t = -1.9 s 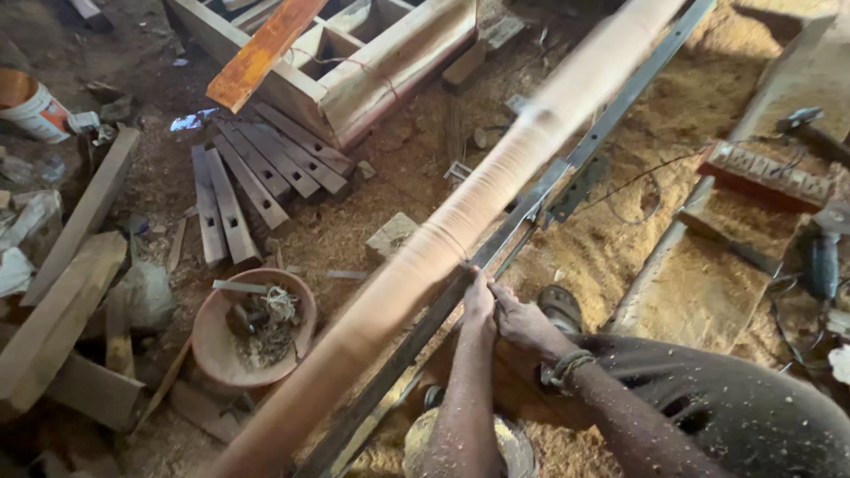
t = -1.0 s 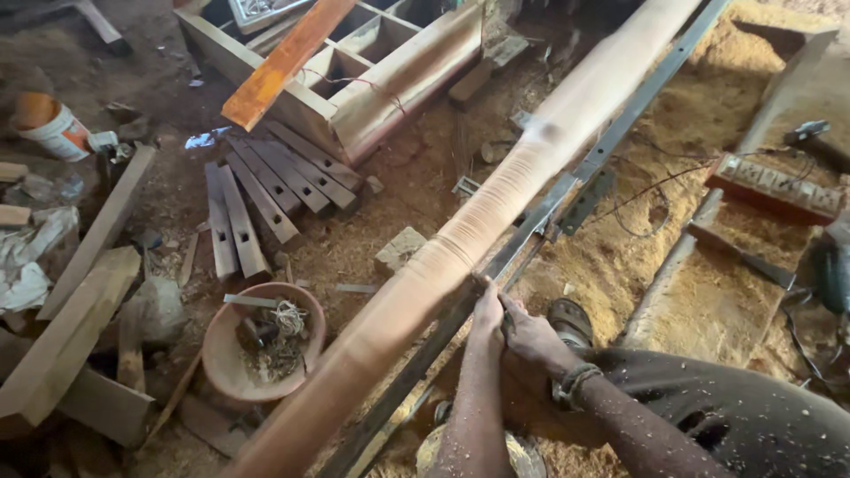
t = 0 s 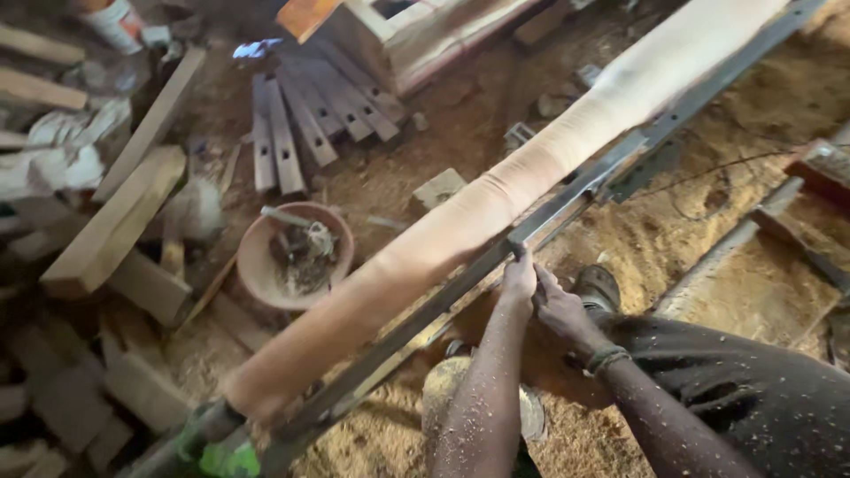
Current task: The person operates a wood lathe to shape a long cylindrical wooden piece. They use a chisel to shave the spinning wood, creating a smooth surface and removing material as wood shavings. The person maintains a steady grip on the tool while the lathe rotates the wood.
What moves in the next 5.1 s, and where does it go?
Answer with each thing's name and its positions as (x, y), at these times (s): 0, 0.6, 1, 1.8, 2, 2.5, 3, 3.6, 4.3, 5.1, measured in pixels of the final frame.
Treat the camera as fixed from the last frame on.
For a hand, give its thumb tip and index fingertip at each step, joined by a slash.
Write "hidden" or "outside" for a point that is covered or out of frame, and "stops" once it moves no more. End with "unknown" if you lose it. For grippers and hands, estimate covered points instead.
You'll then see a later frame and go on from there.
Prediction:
metal turning chisel: (530, 266) (488, 301) (477, 304) (468, 315) (465, 318) (447, 324) (437, 338) (424, 348) (406, 354) (398, 364)
left hand: (523, 247)/(538, 266) (475, 276)/(498, 291) (464, 282)/(485, 293) (453, 293)/(474, 303) (449, 296)/(473, 309) (435, 305)/(461, 320) (425, 315)/(444, 324) (415, 325)/(438, 336) (396, 334)/(422, 339) (385, 342)/(407, 345)
right hand: (534, 291)/(540, 265) (489, 326)/(489, 295) (480, 332)/(476, 299) (473, 350)/(471, 315) (470, 353)/(469, 316) (454, 366)/(449, 326) (444, 380)/(437, 336) (433, 394)/(424, 347) (419, 398)/(410, 355) (399, 400)/(391, 361)

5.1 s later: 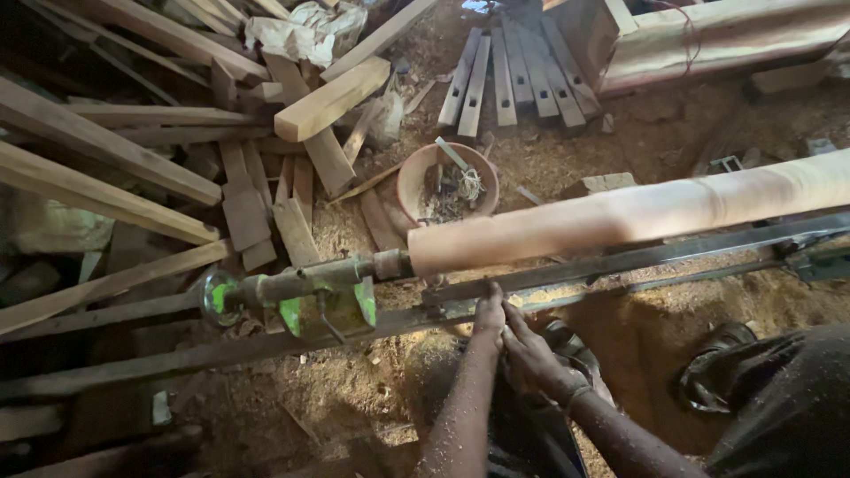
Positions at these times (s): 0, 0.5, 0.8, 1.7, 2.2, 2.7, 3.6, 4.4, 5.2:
metal turning chisel: (501, 303) (490, 304) (484, 303) (473, 305) (465, 305) (451, 315) (454, 303) (449, 315) (449, 303)
left hand: (491, 283)/(508, 296) (481, 281)/(496, 297) (477, 283)/(494, 301) (466, 287)/(474, 297) (457, 288)/(445, 285) (445, 295)/(435, 290) (448, 285)/(439, 279) (438, 291)/(442, 283) (440, 285)/(433, 277)
right hand: (499, 326)/(504, 293) (494, 330)/(498, 298) (490, 331)/(492, 300) (475, 334)/(476, 297) (461, 330)/(463, 303) (457, 343)/(455, 310) (463, 330)/(462, 299) (453, 332)/(447, 303) (454, 326)/(449, 298)

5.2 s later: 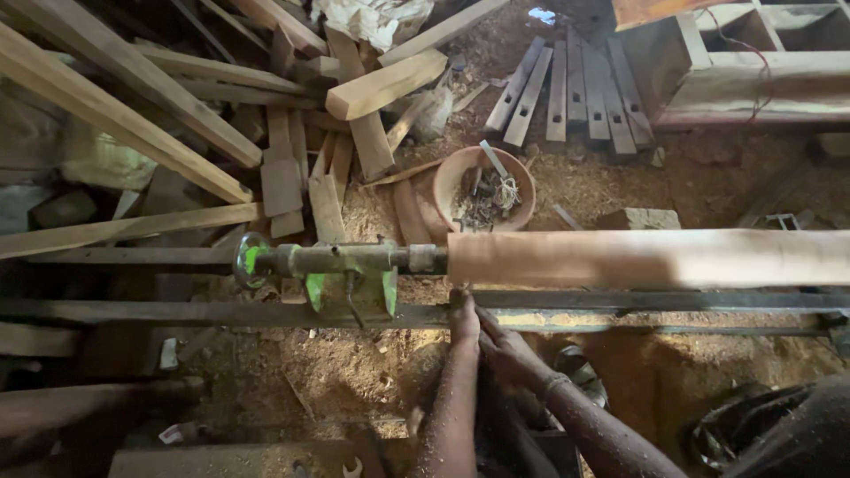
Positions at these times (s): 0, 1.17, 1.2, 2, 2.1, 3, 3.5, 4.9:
metal turning chisel: (471, 307) (539, 316) (540, 315) (527, 318) (527, 316) (528, 315) (522, 313) (505, 312)
left hand: (465, 287)/(458, 278) (539, 297)/(544, 324) (539, 296)/(543, 323) (520, 300)/(531, 320) (520, 299)/(531, 318) (520, 296)/(533, 319) (514, 298)/(529, 320) (497, 295)/(513, 318)
right hand: (475, 331)/(475, 302) (541, 349)/(551, 317) (540, 349)/(551, 317) (528, 351)/(538, 319) (529, 350)/(536, 318) (535, 344)/(541, 312) (531, 348)/(536, 318) (518, 344)/(522, 314)

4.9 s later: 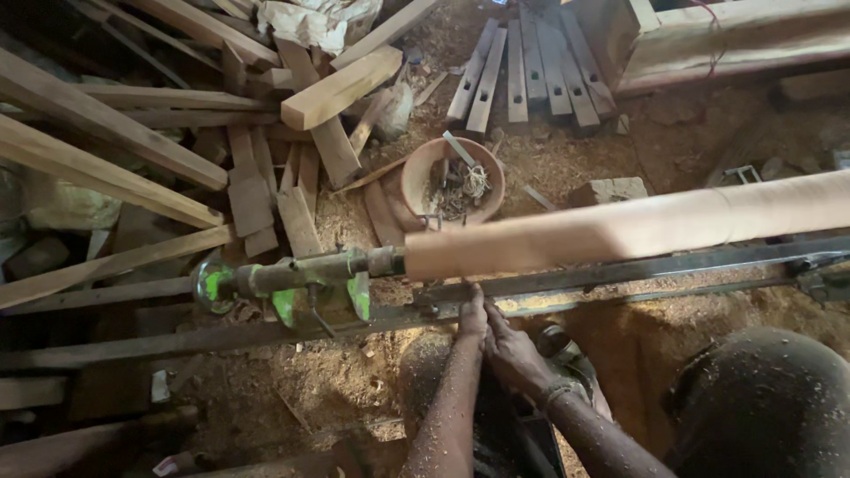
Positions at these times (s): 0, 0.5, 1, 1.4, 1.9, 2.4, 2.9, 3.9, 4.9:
metal turning chisel: (479, 300) (477, 298) (476, 300) (470, 300) (464, 304) (520, 306) (552, 301) (577, 297) (596, 295)
left hand: (472, 284)/(491, 304) (473, 283)/(490, 304) (469, 284)/(486, 302) (464, 284)/(483, 307) (454, 286)/(471, 302) (513, 289)/(527, 303) (547, 286)/(559, 306) (572, 279)/(584, 312) (591, 275)/(601, 308)
right hand: (490, 330)/(493, 300) (484, 329)/(488, 298) (478, 327)/(482, 292) (476, 329)/(479, 296) (467, 338)/(473, 304) (523, 339)/(531, 307) (554, 333)/(564, 304) (578, 326)/(590, 301) (593, 328)/(614, 306)

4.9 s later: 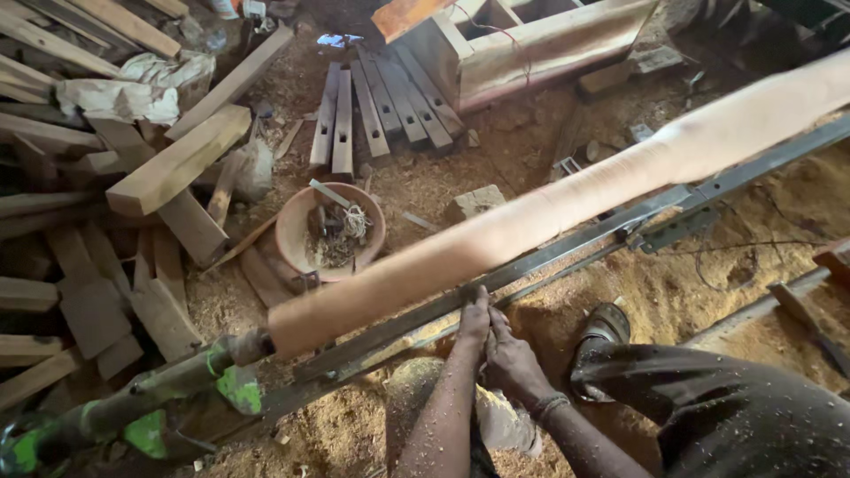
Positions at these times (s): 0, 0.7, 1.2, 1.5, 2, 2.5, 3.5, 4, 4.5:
metal turning chisel: (487, 305) (498, 302) (505, 297) (509, 298) (513, 296) (518, 294) (521, 295) stops
left hand: (480, 287)/(497, 315) (493, 282)/(510, 309) (501, 281)/(510, 298) (505, 280)/(514, 298) (510, 281)/(520, 299) (512, 280)/(522, 299) (517, 276)/(532, 299) stops
right hand: (489, 341)/(503, 313) (499, 322)/(509, 298) (501, 332)/(511, 299) (504, 322)/(518, 296) (514, 323)/(529, 306) (497, 329)/(515, 289) (515, 320)/(528, 303) (523, 322)/(539, 307) (524, 312)/(533, 300)

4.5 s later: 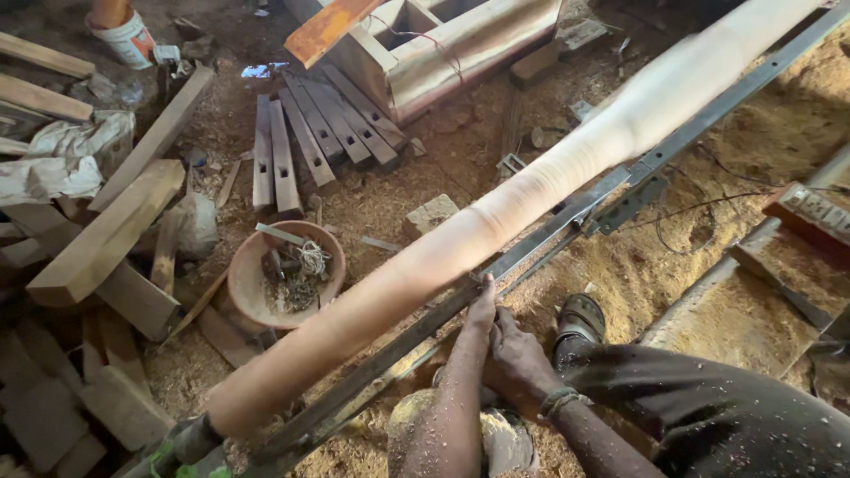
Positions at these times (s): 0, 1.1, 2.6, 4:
metal turning chisel: (493, 300) (503, 293) (452, 326) (435, 338)
left hand: (488, 276)/(502, 295) (501, 266)/(509, 288) (436, 300)/(456, 317) (424, 318)/(451, 348)
right hand: (490, 322)/(498, 306) (500, 315)/(504, 304) (463, 374)/(463, 333) (442, 388)/(443, 339)

